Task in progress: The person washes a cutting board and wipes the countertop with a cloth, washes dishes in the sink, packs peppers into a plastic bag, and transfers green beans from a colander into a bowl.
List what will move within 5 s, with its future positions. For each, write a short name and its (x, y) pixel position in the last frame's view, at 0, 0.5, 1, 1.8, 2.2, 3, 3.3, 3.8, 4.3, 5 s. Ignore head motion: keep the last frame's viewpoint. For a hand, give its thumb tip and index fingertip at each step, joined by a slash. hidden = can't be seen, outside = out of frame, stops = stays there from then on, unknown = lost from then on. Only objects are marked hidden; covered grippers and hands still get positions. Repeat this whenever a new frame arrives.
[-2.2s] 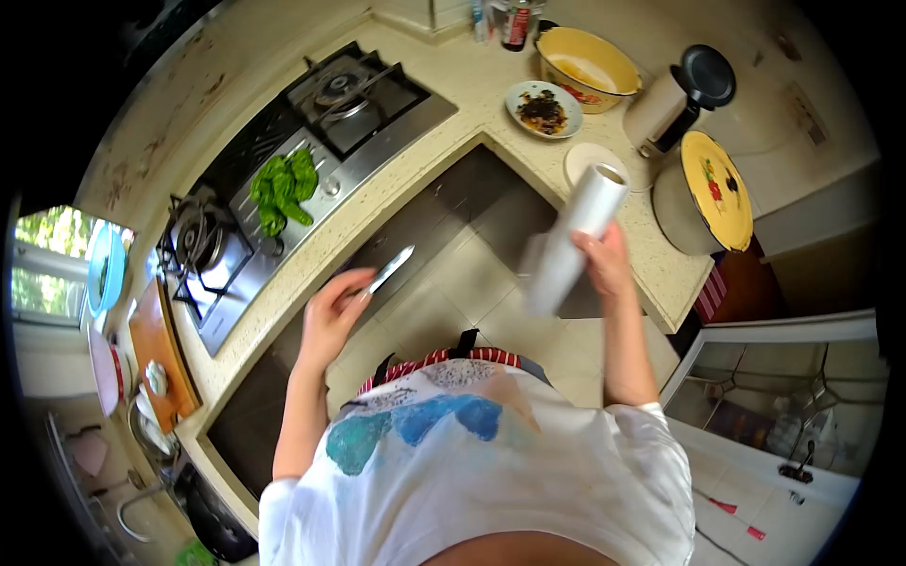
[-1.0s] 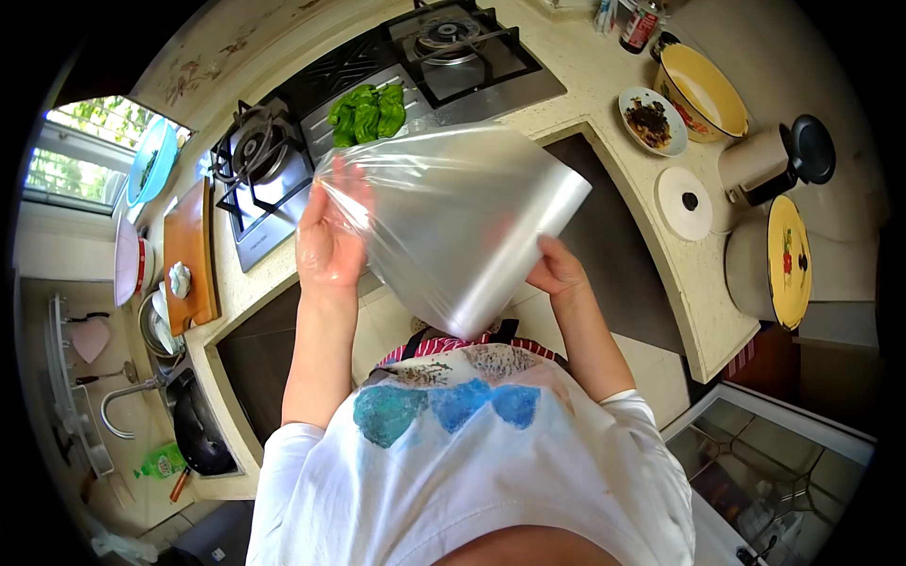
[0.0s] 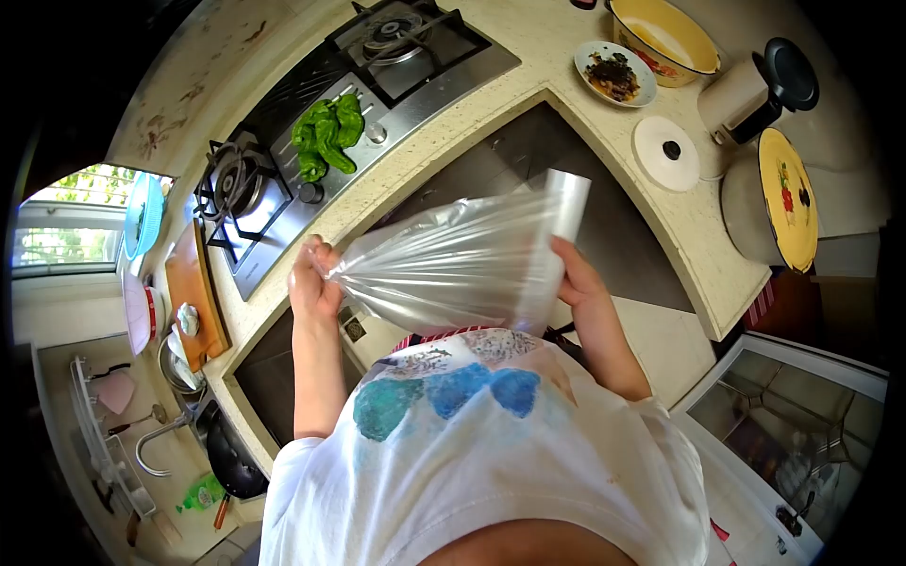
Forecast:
roll of plastic bags: (549, 252) (585, 277) (705, 228) (715, 255) (713, 255) (713, 255) (713, 255) hidden hidden hidden
clear plastic bag: (432, 265) (400, 315) (401, 305) (367, 263) (386, 283) (292, 298) (280, 330) (262, 357) (252, 334) (273, 273)
left hand: (311, 240)/(313, 242) (303, 290)/(308, 295) (335, 264)/(338, 266) (306, 248)/(312, 246) (372, 257)/(370, 249) (256, 305)/(246, 310) (269, 313)/(274, 312) (255, 349)/(258, 350) (233, 354)/(236, 351) (246, 317)/(254, 319)
right hand: (557, 236)/(534, 229) (603, 249)/(576, 260) (702, 248)/(718, 229) (708, 251)/(730, 243) (535, 213)/(531, 180) (323, 252)/(325, 249) (275, 302)/(283, 310) (248, 332)/(249, 330) (245, 281)/(251, 287) (283, 207)/(286, 209)

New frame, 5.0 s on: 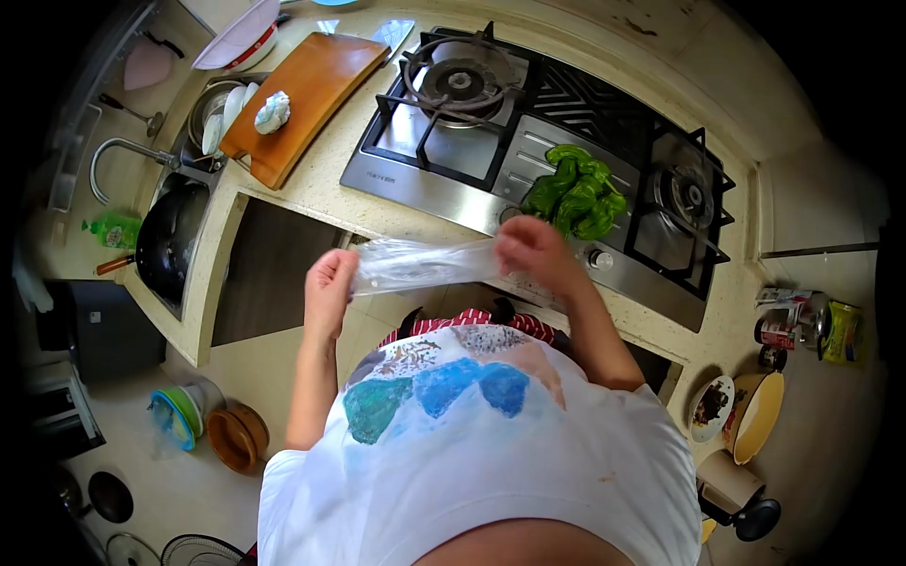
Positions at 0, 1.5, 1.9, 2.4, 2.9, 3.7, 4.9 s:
clear plastic bag: (425, 266) (468, 223) (460, 245) (470, 237) (467, 242) (459, 264) (264, 513)
bunch of green peppers: (572, 188) (572, 188) (559, 202) (586, 220) (456, 252) (461, 290) (280, 502)
slender green pepper: hidden (463, 227) (462, 256) (468, 251) hidden hidden hidden
green pepper: (603, 216) (603, 216) (603, 216) (603, 216) (603, 216) (610, 200) (319, 442)
left hand: (349, 252)/(353, 263) (408, 234)/(422, 225) (396, 232)/(414, 224) (432, 224)/(439, 198) (408, 239)/(420, 205) (410, 237)/(422, 206) (256, 488)/(244, 472)
right hand: (504, 237)/(502, 238) (531, 250)/(507, 231) (575, 204)/(548, 169) (561, 254)/(537, 198) (474, 278)/(454, 241) (603, 215)/(622, 181) (275, 456)/(274, 444)

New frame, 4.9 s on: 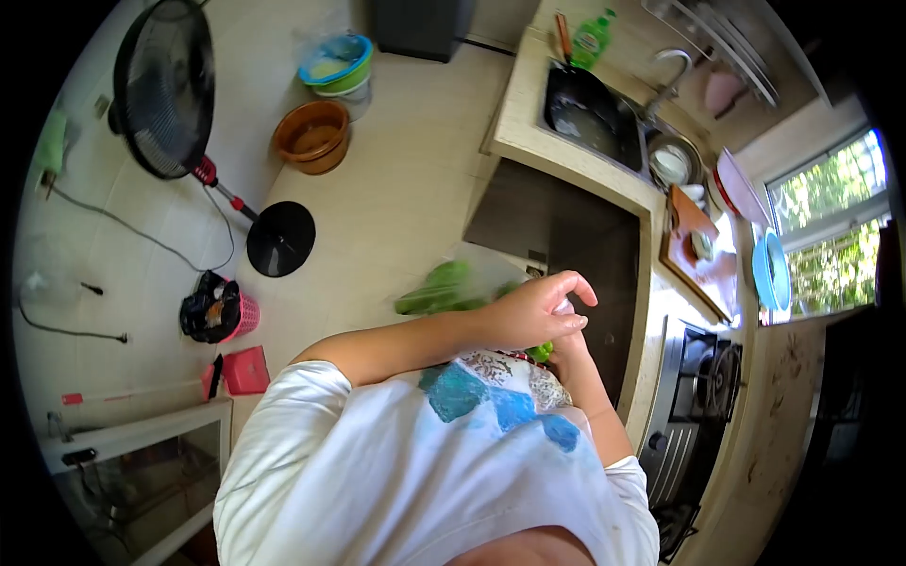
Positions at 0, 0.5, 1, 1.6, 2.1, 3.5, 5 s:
clear plastic bag: (464, 283) (408, 244) (378, 201) (431, 113) (379, 69) (352, 22) hidden
bunch of green peppers: (442, 290) (394, 264) (369, 213) (369, 114) (372, 66) (351, 20) hidden
left hand: (582, 321)/(595, 305) (384, 196)/(392, 185) (347, 185)/(344, 174) (435, 132)/(426, 122) (364, 72)/(362, 74) (342, 19)/(341, 22) (392, 29)/(392, 30)
right hand: (529, 300)/(517, 286) (447, 228)/(454, 232) (448, 189)/(450, 182) (439, 101)/(442, 102) (415, 59)/(415, 60) (471, 70)/(473, 73) (411, 81)/(410, 86)

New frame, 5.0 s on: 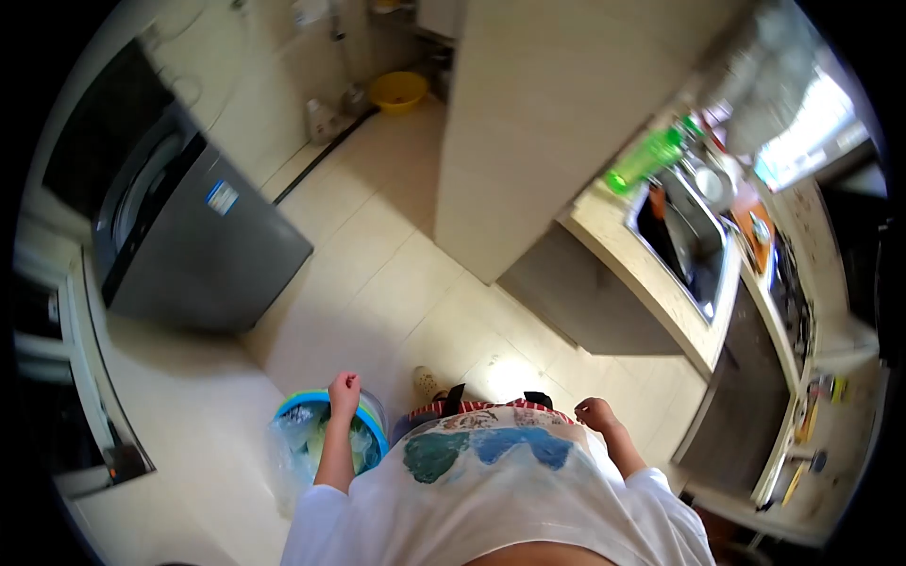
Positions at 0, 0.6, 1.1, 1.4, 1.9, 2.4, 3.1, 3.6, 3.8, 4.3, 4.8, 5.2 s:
white plate with gold-patterned rim: hidden hidden (720, 189) (720, 189) (720, 189) (720, 189) (720, 189) (721, 188) (719, 190) (725, 187) (739, 203) (707, 239)
left hand: (356, 378)/(354, 377) (500, 375)/(497, 373) (696, 316)/(696, 312) (743, 268)/(744, 263) (744, 286)/(751, 278) (744, 297)/(752, 277) (731, 268)/(729, 250) (743, 284)/(737, 276) (749, 288)/(744, 281) (741, 288)/(736, 280) (746, 246)/(732, 239) (728, 261)/(714, 251)
right hand: (575, 412)/(575, 412) (614, 453)/(612, 455) (633, 470)/(629, 471) (646, 480)/(642, 482) (675, 468)/(671, 469) (704, 438)/(701, 440) (768, 280)/(764, 276) (731, 187)/(730, 180) (727, 182)/(727, 177) (736, 171)/(734, 173) (760, 193)/(753, 178) (711, 185)/(703, 179)

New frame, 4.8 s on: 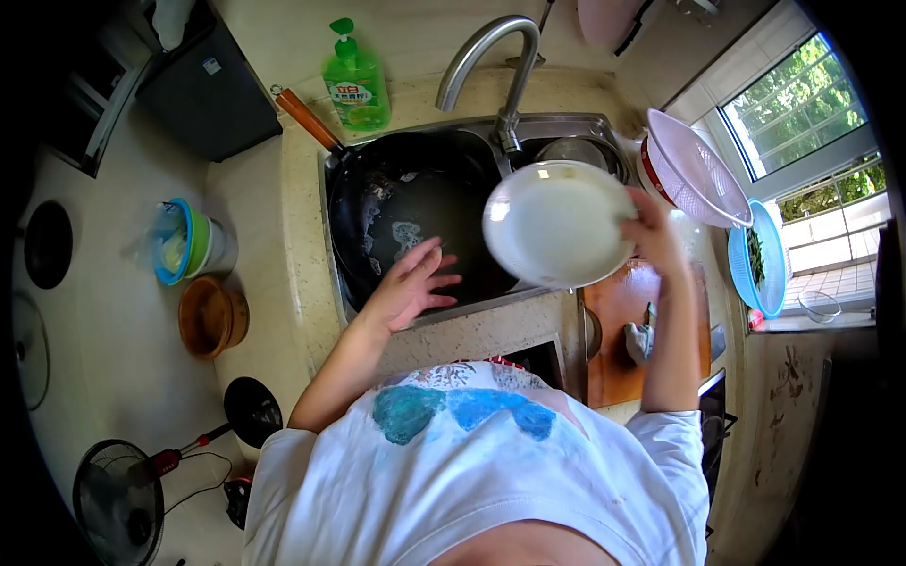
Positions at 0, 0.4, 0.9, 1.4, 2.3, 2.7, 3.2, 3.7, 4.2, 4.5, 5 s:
white plate with gold-patterned rim: (559, 224) (417, 226) (423, 213) (430, 217) (428, 226) (440, 215) (428, 212) (445, 198) (434, 214) (442, 220) (439, 204)
left hand: (432, 255)/(443, 242) (381, 255)/(372, 226) (388, 239)/(383, 214) (380, 221)/(388, 213) (382, 214)/(374, 202) (453, 213)/(452, 180) (450, 208)/(441, 179) (400, 210)/(388, 180) (398, 225)/(397, 202) (399, 221)/(410, 222) (383, 155)/(403, 175)
right hand: (621, 223)/(621, 190) (506, 165)/(516, 163) (499, 146)/(518, 157) (405, 207)/(402, 189) (469, 203)/(462, 208) (483, 208)/(476, 207) (470, 205)/(461, 203) (491, 193)/(483, 193) (473, 195)/(479, 201) (487, 189)/(484, 185) (453, 229)/(462, 217)

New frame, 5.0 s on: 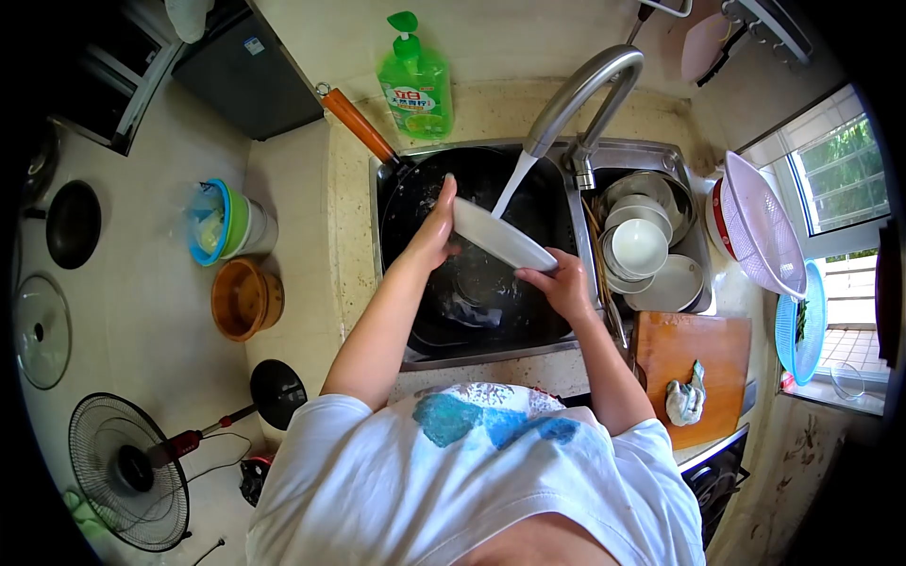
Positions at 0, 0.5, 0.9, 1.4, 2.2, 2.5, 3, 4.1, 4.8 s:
white plate with gold-patterned rim: (503, 236) (512, 225) (501, 241) (485, 235) (487, 240) (529, 249) (687, 357) (679, 354) (677, 350)
blue colander of green beans: (800, 321) (800, 321) (800, 321) (800, 321) (800, 321) (800, 321) (800, 321) (789, 360) (763, 416)
left hand: (446, 180)/(464, 198) (506, 241)/(488, 205) (486, 254)/(485, 236) (492, 279)/(491, 276) (459, 261)/(458, 242) (483, 259)/(485, 238) (646, 384)/(660, 385) (642, 380)/(652, 382) (638, 360)/(650, 361)
right hand: (518, 276)/(528, 261) (549, 232)/(529, 236) (541, 252)/(516, 266) (568, 180)/(582, 186) (581, 237)/(581, 234) (607, 323)/(599, 317) (738, 387)/(732, 376) (761, 405)/(760, 399) (721, 482)/(721, 476)

